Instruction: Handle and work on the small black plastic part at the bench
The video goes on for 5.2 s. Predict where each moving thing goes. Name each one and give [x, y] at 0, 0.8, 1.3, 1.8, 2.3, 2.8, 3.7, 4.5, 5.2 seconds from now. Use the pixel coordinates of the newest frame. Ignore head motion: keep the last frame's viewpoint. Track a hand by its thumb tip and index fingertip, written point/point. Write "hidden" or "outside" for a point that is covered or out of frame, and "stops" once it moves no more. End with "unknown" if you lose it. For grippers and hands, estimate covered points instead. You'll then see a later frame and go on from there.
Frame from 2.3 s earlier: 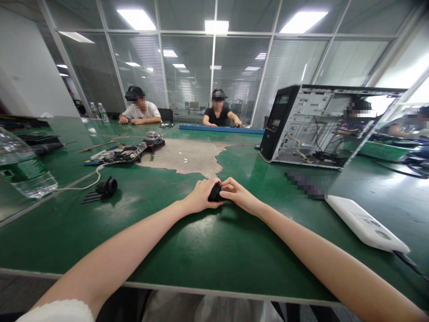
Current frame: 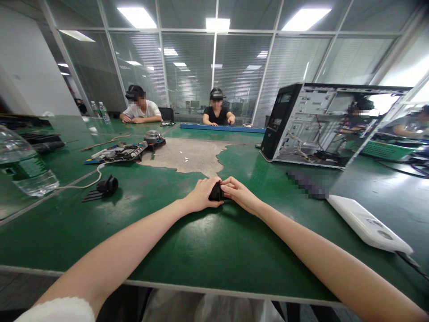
right hand: [224, 187]/[224, 187] [224, 188]/[224, 186] [223, 196]/[224, 187] [222, 190]/[222, 185] [223, 194]/[223, 187] [221, 190]/[221, 185] [221, 195]/[221, 186] [221, 190]/[218, 184] [225, 187]/[225, 182]

